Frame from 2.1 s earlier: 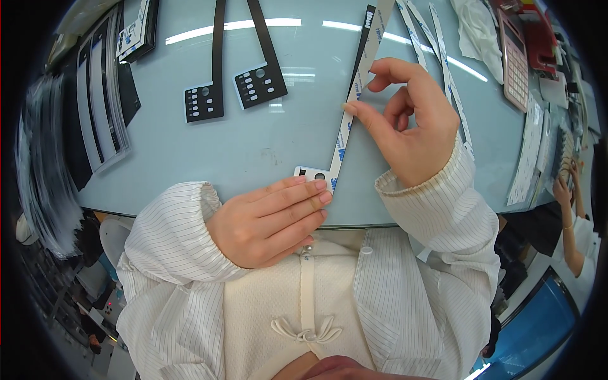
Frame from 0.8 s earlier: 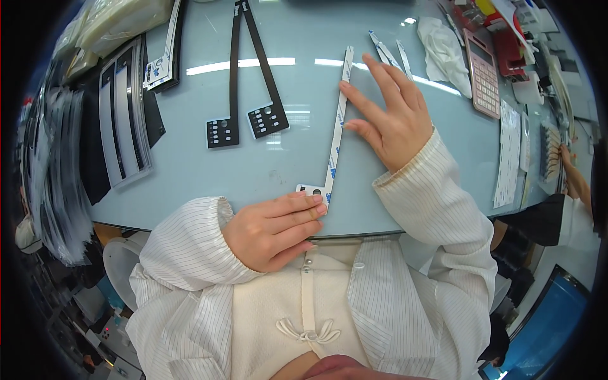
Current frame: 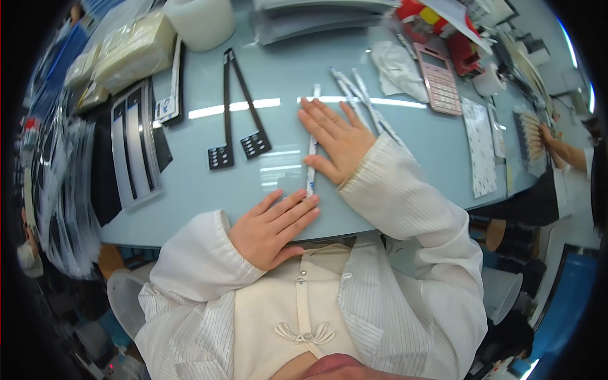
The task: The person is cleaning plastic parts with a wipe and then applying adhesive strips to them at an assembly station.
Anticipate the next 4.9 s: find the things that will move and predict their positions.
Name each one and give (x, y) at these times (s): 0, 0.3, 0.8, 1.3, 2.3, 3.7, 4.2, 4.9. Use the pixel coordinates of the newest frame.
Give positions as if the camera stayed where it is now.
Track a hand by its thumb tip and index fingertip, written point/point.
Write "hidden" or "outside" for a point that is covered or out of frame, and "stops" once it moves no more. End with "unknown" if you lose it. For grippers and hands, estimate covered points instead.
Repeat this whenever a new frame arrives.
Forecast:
L-shaped part with white adhesive backing: (312, 163) (310, 169) (356, 145) (390, 134) hidden hidden (386, 130) (386, 130)
clear plastic carrier sheet: (135, 147) (135, 147) (135, 147) (140, 144) (305, 156) (347, 182) (454, 135) (387, 182)
black L-shaped keypad strip: hidden hidden hidden (129, 148) (308, 135) (273, 175) (212, 127) (238, 82)
black L-shaped keypad strip: hidden hidden hidden (147, 139) (346, 158) (373, 187) (473, 176) (434, 197)
left hand: (300, 254)/(315, 212) (282, 235)/(285, 192) (193, 186)/(196, 173) (159, 204)/(142, 175) (278, 264)/(271, 251) (234, 158)/(211, 190) (176, 129)/(181, 150) (295, 163)/(315, 186)
right hand: (308, 158)/(304, 110) (302, 193)/(302, 140) (356, 217)/(348, 193) (405, 184)/(402, 171) (367, 80)/(339, 76) (396, 163)/(384, 83) (520, 138)/(521, 98) (472, 157)/(470, 107)

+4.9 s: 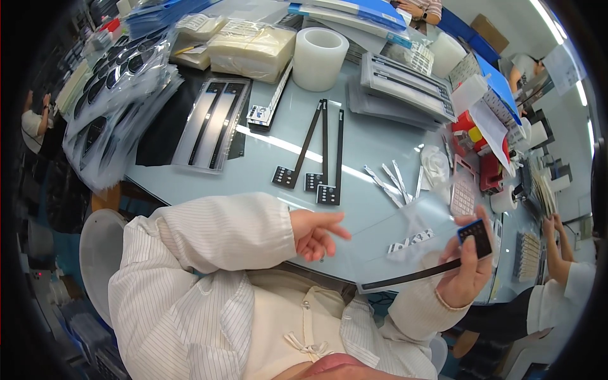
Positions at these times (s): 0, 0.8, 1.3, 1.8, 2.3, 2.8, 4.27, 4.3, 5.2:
clear plastic carrier sheet: (409, 242) (342, 238) (330, 264) (327, 266) (356, 224) (429, 257) (208, 223) (193, 228) hidden
black L-shaped keypad strip: (432, 271) (364, 262) (355, 262) (352, 248) (351, 264) (281, 130) (359, 178) stops
left hand: (344, 208)/(346, 233) (343, 200)/(346, 168) (358, 242)/(388, 213) (354, 227)/(375, 214) (325, 247)/(341, 245) (278, 132)/(278, 121) (171, 202)/(172, 205) (155, 204)/(156, 208) (136, 184)/(136, 182)
right hand: (470, 240)/(479, 209) (407, 226)/(398, 219) (400, 210)/(375, 211) (390, 202)/(380, 207) (409, 185)/(400, 189) (489, 228)/(479, 226) (421, 218)/(423, 192) (422, 219)/(424, 193) (425, 201)/(424, 193)

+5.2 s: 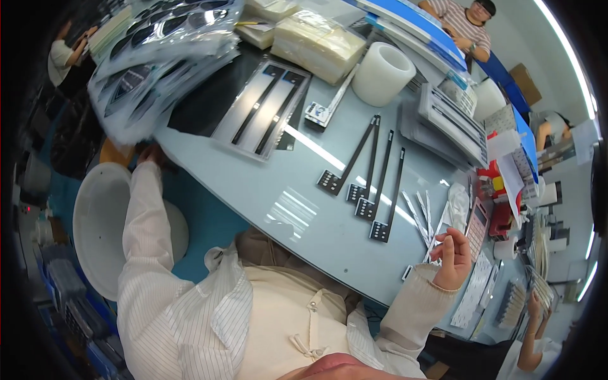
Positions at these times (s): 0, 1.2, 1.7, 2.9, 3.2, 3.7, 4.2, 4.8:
crumpled white wipe: (458, 205) (458, 205) (458, 205) (388, 145) (387, 156) (375, 175) (388, 206) (409, 212)
left hand: (154, 145)/(155, 144) (360, 193)/(376, 191) (354, 191)/(371, 189) (351, 228)/(361, 224) (348, 225)/(359, 222) (349, 228)/(359, 224) (346, 235)/(359, 231) (369, 180)/(383, 176)
right hand: (449, 237)/(448, 228) (477, 271)/(477, 267) (469, 245)/(479, 236) (391, 157)/(390, 143) (388, 170)/(385, 154) (377, 191)/(372, 178) (388, 229)/(387, 212) (416, 230)/(419, 220)

